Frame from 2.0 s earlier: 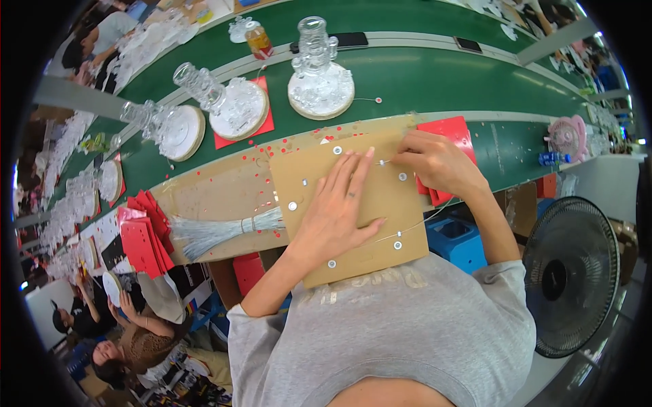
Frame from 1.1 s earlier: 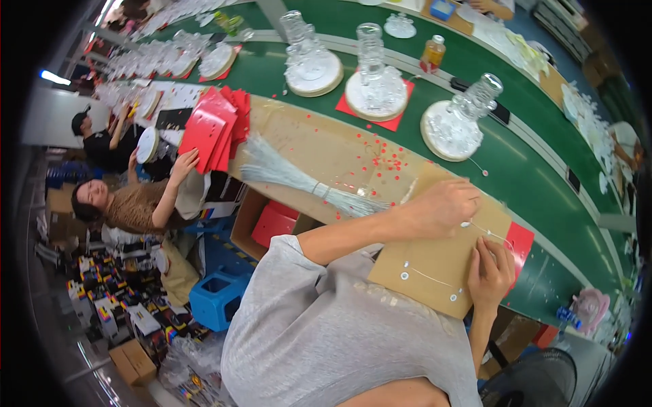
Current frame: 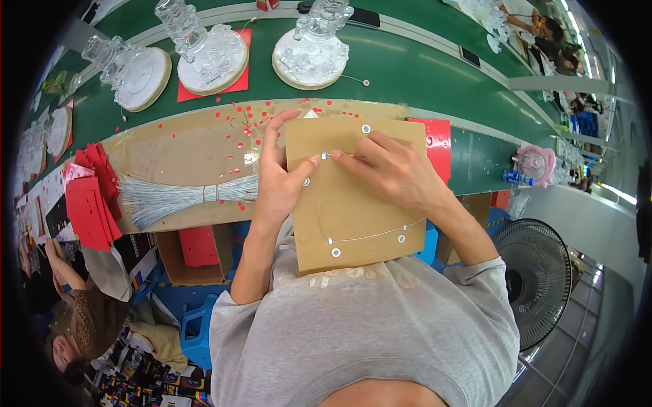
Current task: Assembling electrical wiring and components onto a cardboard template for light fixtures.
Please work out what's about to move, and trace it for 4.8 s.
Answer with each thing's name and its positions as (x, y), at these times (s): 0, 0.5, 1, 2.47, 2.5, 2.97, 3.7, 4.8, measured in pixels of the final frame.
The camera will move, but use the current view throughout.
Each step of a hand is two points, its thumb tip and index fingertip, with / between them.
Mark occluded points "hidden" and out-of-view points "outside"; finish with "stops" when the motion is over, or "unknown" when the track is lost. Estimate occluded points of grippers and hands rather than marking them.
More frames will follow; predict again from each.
red and brown cardboard sheet: (357, 195) (359, 196) (363, 194) (362, 186) (363, 184) (369, 184) (376, 180) (378, 176)
thin silver wire: (367, 237) (368, 237) (370, 237) (370, 226) (371, 225) (372, 227) (378, 224) (416, 199)
left hand: (316, 157)/(298, 108) (317, 156)/(298, 111) (322, 156)/(304, 110) (302, 145)/(307, 134) (304, 147)/(309, 137) (314, 143)/(317, 149) (329, 138)/(333, 142) (343, 167)/(343, 144)
right hand: (365, 173)/(336, 151) (367, 175)/(336, 152) (369, 174)/(346, 152) (409, 173)/(418, 150) (412, 179)/(423, 157) (409, 205)/(419, 179) (409, 214)/(415, 191) (354, 138)/(361, 101)

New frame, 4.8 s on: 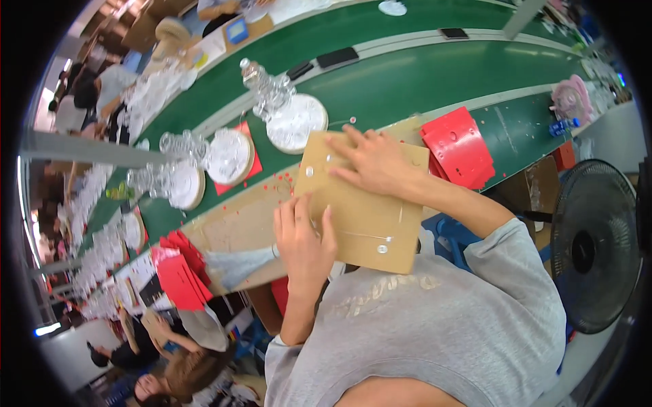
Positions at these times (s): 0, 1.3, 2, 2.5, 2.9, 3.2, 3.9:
red and brown cardboard sheet: (362, 203) (375, 229) (378, 222) (380, 225) (386, 222) (393, 213) (389, 220)
thin silver wire: (400, 211) (393, 262) (400, 257) (399, 254) (404, 250) stops
left hand: (319, 210)/(307, 194) (335, 200)/(335, 194) (336, 195)/(334, 192) (340, 203)/(338, 196) (355, 209)/(351, 198) (367, 207)/(356, 195) (345, 203)/(342, 189)
right hand: (333, 180)/(328, 147) (357, 189)/(347, 185) (357, 186)/(355, 182) (355, 185)/(355, 180) (356, 191)/(351, 186) (360, 186)/(357, 184) (365, 199)/(373, 182)

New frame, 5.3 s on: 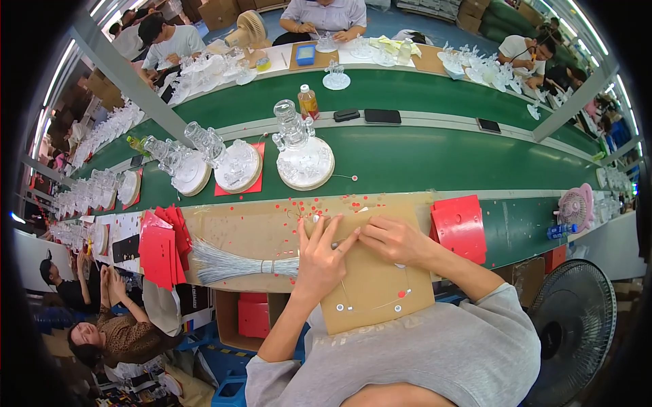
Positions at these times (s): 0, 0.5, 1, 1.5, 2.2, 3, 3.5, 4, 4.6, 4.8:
red and brown cardboard sheet: (371, 273) (381, 271) (392, 267) (398, 260) (390, 242) (402, 180) (451, 207) stops
clear figurine lamp with round white base: hidden hidden hidden hidden hidden (429, 148) (409, 149) stops
thin silver wire: (375, 306) (380, 305) (387, 305) (389, 302) (385, 287) hidden hidden hidden hidden hidden
clear figurine lamp with round white base: (303, 153) (303, 153) (303, 153) (303, 153) (303, 153) (296, 147) (304, 180) (430, 264) (376, 253) (371, 249)
left hand: (336, 249)/(358, 230) (342, 250)/(361, 229) (351, 251)/(366, 234) (354, 254)/(368, 235) (348, 206)/(356, 186) (302, 125)/(290, 122) (185, 176)/(193, 158) (363, 240)/(380, 237) (367, 281)/(357, 254) (368, 282)/(355, 255)
right hand: (373, 244)/(366, 236) (369, 237)/(369, 230) (373, 236)/(374, 229) (373, 231)/(373, 217) (386, 248)/(388, 227) (425, 151)/(429, 149) (357, 186)/(354, 174) (471, 242)/(468, 233) (417, 230)/(417, 211) (424, 258)/(427, 253)

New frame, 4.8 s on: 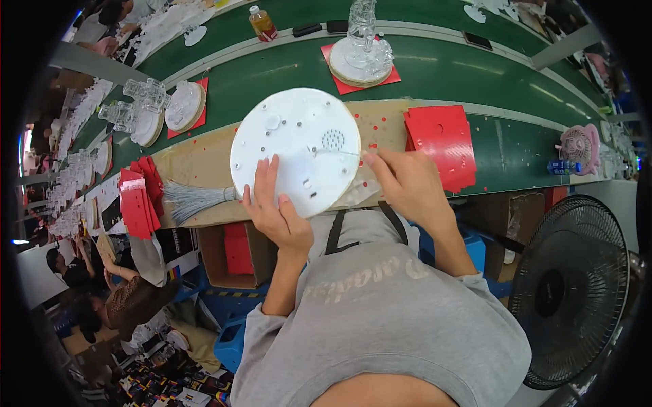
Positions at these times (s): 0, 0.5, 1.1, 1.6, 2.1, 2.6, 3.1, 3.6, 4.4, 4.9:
clear figurine lamp with round white base: (295, 153) (337, 146) (326, 147) (309, 142) (304, 137) (307, 136) (258, 180) hidden hidden hidden
red and brown cardboard sheet: (442, 144) (442, 144) (442, 144) (442, 144) (445, 141) (490, 124) (316, 133) (317, 151) (333, 169) (334, 160)
left hand: (286, 192)/(272, 160) (266, 199)/(255, 165) (277, 203)/(260, 187) (278, 198)/(283, 208) (257, 189)/(270, 198) (271, 192)/(283, 201) (290, 209)/(302, 202) (263, 228)/(289, 205) (290, 183)/(266, 143) (319, 210)/(301, 162)
right hand: (367, 162)/(374, 158) (312, 223)/(318, 225) (305, 229)/(308, 226) (304, 226)/(303, 216) (418, 168)/(440, 155) (513, 148)/(510, 146) (393, 111)/(384, 102) (378, 134)/(376, 106) (370, 149)/(370, 101) (348, 143)/(344, 101)

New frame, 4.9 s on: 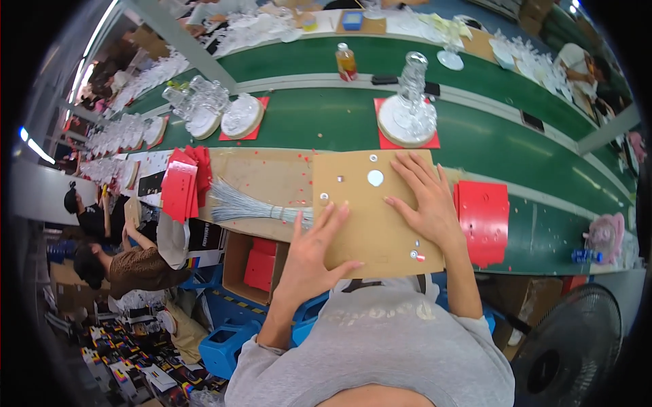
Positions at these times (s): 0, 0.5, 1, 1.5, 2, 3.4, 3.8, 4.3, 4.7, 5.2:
red and brown cardboard sheet: (375, 214) (368, 211) (390, 211) (373, 221) (359, 195) (377, 200) (381, 198) stops
thin silver wire: hidden hidden hidden hidden hidden (531, 204) (525, 197) (520, 190) stops
left hand: (350, 254)/(347, 208) (374, 246)/(376, 212) (397, 251)/(397, 208) (377, 247)/(380, 208) (380, 245)/(379, 202) (391, 271)/(412, 234) (391, 268)/(412, 239) (388, 269)/(412, 233) stops
right hand: (391, 201)/(397, 163) (397, 195)/(405, 161) (453, 187)/(449, 184) (447, 195)/(444, 192) (398, 178)/(396, 178) (454, 238)/(430, 226) (455, 238)/(427, 224) (451, 237)/(426, 223) (451, 237)/(427, 223) (454, 237)/(435, 222)

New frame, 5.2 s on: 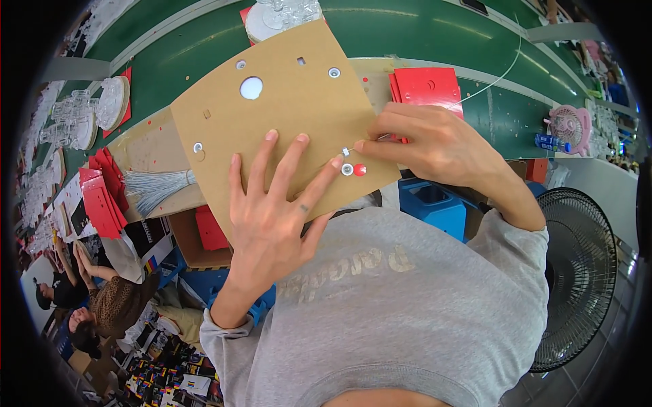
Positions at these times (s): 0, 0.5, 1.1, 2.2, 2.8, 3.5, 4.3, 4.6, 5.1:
red and brown cardboard sheet: (281, 127) (278, 123) (273, 123) (297, 125) (299, 134) stops
thin silver wire: (483, 90) (483, 90) (462, 100) (417, 133) (402, 134) (406, 135) (425, 123) (414, 133) (399, 140)
left hand: (317, 213)/(339, 163) (322, 210)/(333, 162) (329, 207)/(309, 151) (281, 194)/(268, 195) (260, 183)/(218, 134) (272, 203)/(211, 140) (274, 203)/(212, 131) stops
right hand: (399, 156)/(367, 144) (390, 153)/(361, 139) (376, 159)/(356, 141) (346, 212)/(327, 154) (325, 183)/(290, 179) (345, 202)/(295, 185) (338, 191)/(294, 184) (336, 196)/(298, 187) (333, 196)/(313, 179)

